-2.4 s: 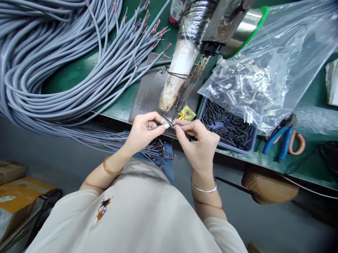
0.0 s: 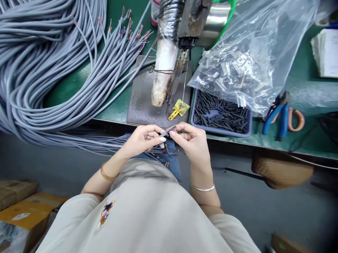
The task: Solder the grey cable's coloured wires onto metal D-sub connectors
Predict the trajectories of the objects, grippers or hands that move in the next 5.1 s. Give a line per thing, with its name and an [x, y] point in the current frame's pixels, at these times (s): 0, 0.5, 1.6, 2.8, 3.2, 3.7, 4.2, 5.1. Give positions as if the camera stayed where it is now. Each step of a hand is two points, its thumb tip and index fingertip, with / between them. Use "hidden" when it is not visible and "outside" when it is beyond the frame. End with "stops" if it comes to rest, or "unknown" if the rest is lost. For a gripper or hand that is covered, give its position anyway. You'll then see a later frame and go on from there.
grey cable with coloured wires: [164, 134] [168, 131] [160, 132] [160, 132] [164, 133] [153, 129] [157, 131] [160, 133]
thin silver solder wire: [183, 97] [184, 94] [181, 98] [181, 97] [179, 102] [178, 106] [178, 105] [180, 96]
left hand: [171, 141]/[166, 138] [171, 134]/[171, 132] [163, 131]/[159, 141] [163, 131]/[159, 139] [169, 135]/[164, 135] [157, 126]/[154, 133] [161, 130]/[156, 135] [165, 133]/[159, 137]
right hand: [167, 132]/[168, 133] [174, 130]/[173, 134] [163, 130]/[164, 132] [163, 130]/[163, 133] [171, 131]/[168, 133] [177, 127]/[173, 123] [164, 132]/[165, 138] [162, 132]/[165, 134]

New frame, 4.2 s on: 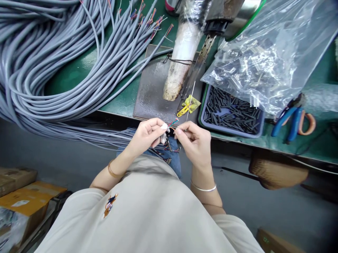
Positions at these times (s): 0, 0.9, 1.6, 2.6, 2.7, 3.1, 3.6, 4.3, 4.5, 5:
grey cable with coloured wires: [166, 127] [170, 129] [173, 132] [169, 132] [170, 133] [174, 138] stops
thin silver solder wire: [191, 100] [195, 91] [193, 100] [192, 98] [192, 98] [196, 103] [195, 101] [189, 107] [188, 108] [191, 103]
left hand: [172, 126]/[165, 131] [178, 129]/[168, 134] [178, 132]/[172, 136] [176, 133]/[167, 138] [178, 135]/[169, 139] [179, 138]/[175, 142] [179, 145]/[176, 146] [177, 141]/[173, 142] stops
right hand: [174, 128]/[173, 135] [172, 128]/[174, 130] [179, 129]/[176, 130] [173, 130]/[172, 131] [175, 132]/[173, 132] [179, 138]/[177, 136] stops

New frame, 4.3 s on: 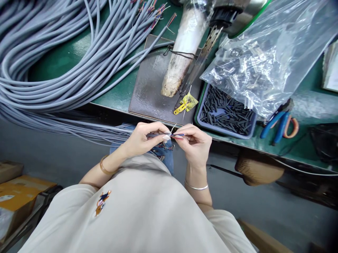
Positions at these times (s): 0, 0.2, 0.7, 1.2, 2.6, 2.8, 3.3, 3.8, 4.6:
grey cable with coloured wires: [169, 136] [168, 136] [169, 137] [168, 144] [165, 130] [166, 131] [162, 128] [166, 130] [165, 130]
thin silver solder wire: [187, 104] [186, 105] [190, 100] [191, 112] [186, 108] [185, 109] [188, 111] [188, 105] [188, 103]
left hand: [173, 138]/[168, 140] [172, 138]/[169, 139] [173, 139]/[171, 140] [169, 146]/[171, 147] [171, 130]/[162, 133] [175, 135]/[165, 134] [170, 128]/[160, 131] [171, 132]/[165, 132] [173, 134]/[165, 133]
right hand: [173, 134]/[172, 134] [173, 135]/[172, 135] [173, 137]/[172, 134] [171, 147]/[171, 144] [188, 125]/[179, 129] [171, 130]/[170, 133] [177, 132]/[176, 128] [172, 133]/[170, 135] [174, 130]/[171, 127]

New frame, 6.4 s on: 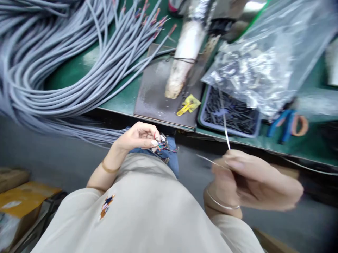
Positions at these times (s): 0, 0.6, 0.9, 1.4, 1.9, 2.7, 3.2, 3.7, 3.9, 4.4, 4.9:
grey cable with coloured wires: [156, 143] [173, 153] [165, 128] [170, 127] [171, 127] [175, 125] [175, 123] [174, 116] [174, 114] stops
metal D-sub connector: hidden hidden hidden [258, 104] [237, 105] [276, 107] [193, 118] [183, 113] [183, 112] stops
thin silver solder wire: [225, 126] hidden hidden hidden hidden hidden hidden [198, 93] [198, 92] [198, 92] [195, 95]
left hand: [161, 145]/[156, 144] [181, 155]/[171, 157] [172, 130]/[164, 130] [177, 129]/[167, 128] [178, 130]/[168, 128] [182, 127]/[172, 127] [183, 127]/[174, 127] [179, 117]/[170, 120] [179, 115]/[171, 119] stops
right hand: [203, 155]/[199, 152] [268, 100]/[264, 103] [257, 100]/[252, 105] [259, 106]/[269, 109] [239, 108]/[246, 110] [285, 108]/[301, 122] [198, 127]/[199, 126] [187, 122]/[189, 125] [187, 121]/[190, 124] [188, 120]/[192, 124] [187, 119]/[188, 123]

